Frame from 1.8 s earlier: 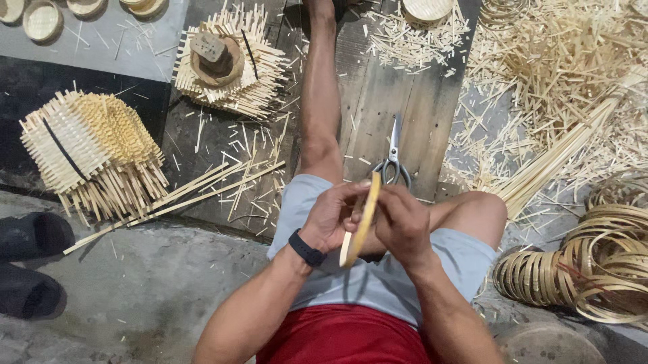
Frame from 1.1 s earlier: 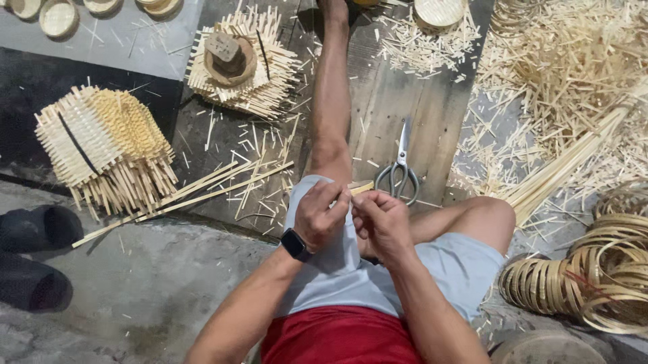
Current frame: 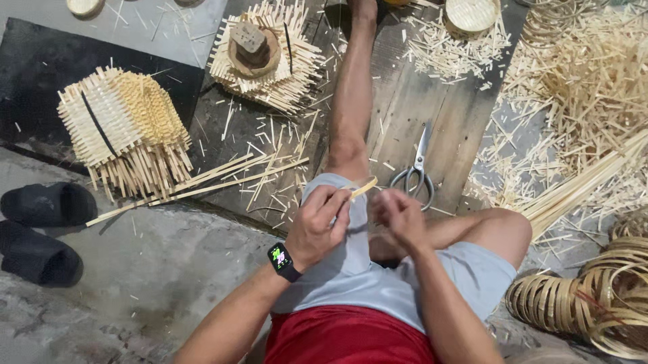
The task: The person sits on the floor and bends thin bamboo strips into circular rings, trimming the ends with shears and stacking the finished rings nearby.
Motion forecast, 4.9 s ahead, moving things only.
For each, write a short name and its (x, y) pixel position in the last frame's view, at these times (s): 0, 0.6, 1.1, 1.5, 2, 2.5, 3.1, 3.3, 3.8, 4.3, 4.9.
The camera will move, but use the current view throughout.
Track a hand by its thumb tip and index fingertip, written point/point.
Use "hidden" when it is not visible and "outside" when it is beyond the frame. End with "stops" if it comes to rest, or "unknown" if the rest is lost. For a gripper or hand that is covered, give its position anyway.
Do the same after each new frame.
bamboo strip ring: (356, 194) (374, 182) (365, 188) (373, 155) (360, 159) (363, 168) (359, 214) (375, 222) (396, 247) (399, 231) (395, 230)
metal shears: (418, 168) (418, 168) (419, 162) (425, 196) (403, 228) (401, 230) (427, 163) (430, 158) stops
left hand: (346, 206)/(349, 192) (347, 211)/(357, 189) (340, 203)/(332, 209) (324, 167)/(338, 166) (343, 181)/(350, 175) (353, 189)/(358, 184) (336, 180)/(343, 181) (356, 182)/(359, 184) (384, 169)/(373, 207) (370, 177)/(378, 192) (383, 182)/(373, 194)
right hand: (385, 196)/(377, 203) (359, 196)/(354, 209) (404, 188)/(424, 176) (405, 223)/(419, 215) (400, 253)/(418, 232) (401, 254)/(413, 240) (414, 179)/(423, 177) (420, 186)/(423, 170) (389, 210)/(394, 207) (405, 190)/(406, 186) (417, 192)/(412, 212)

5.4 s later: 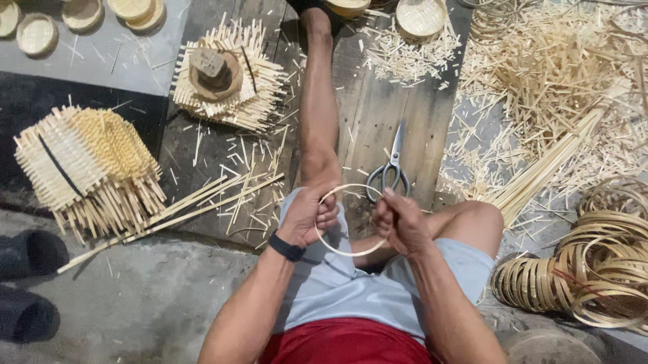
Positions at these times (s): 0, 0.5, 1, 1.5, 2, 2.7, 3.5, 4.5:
bamboo strip ring: (351, 219) outside outside stops
flat bamboo strip: (206, 208) (206, 208) (232, 196) (276, 185) (414, 195) (342, 246) (333, 279) (314, 294)
left hand: (332, 184)/(323, 200) (252, 201)/(236, 183) (241, 182)/(237, 174) (280, 167)/(279, 161) (280, 186)/(280, 187) (237, 159)/(247, 155) (285, 174)/(286, 188) (292, 182)/(296, 189)
right hand: (391, 190)/(388, 214) (469, 90)/(455, 99) (387, 165)/(383, 169) (370, 167)/(367, 160) (486, 148)/(493, 131) (420, 150)/(405, 161) (364, 155)/(370, 172) (338, 193)/(318, 184)

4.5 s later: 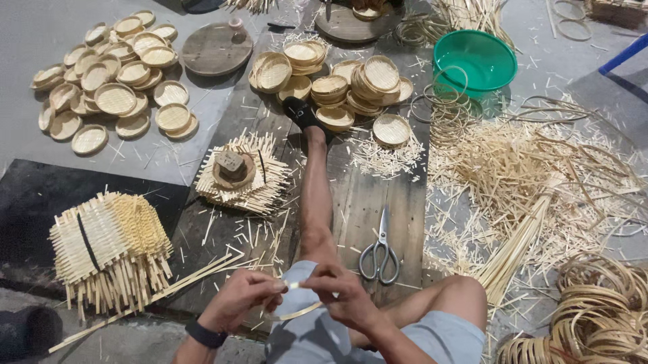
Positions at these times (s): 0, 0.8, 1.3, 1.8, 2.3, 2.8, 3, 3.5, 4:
flat bamboo strip: (296, 301) (301, 308) (309, 293) (319, 229) (334, 226) (311, 241) (311, 248) (296, 264) (357, 261)
thin bamboo binding strand: hidden hidden hidden hidden hidden (379, 273) (379, 273) (400, 284) hidden
left hand: (279, 285)/(282, 293) (294, 299)/(296, 306) (296, 288)/(297, 300) (289, 227)/(299, 229) (304, 224)/(315, 227) (290, 246)/(299, 246) (283, 250)/(293, 252) (263, 265)/(272, 265) (346, 281)/(350, 292)
right hand: (320, 293)/(302, 282) (307, 302)/(308, 284) (328, 285)/(329, 270) (384, 282)/(386, 269) (381, 289)/(384, 292) (397, 284)/(408, 273) (429, 287)/(437, 278) (447, 302)/(451, 297) (478, 266)/(467, 252)

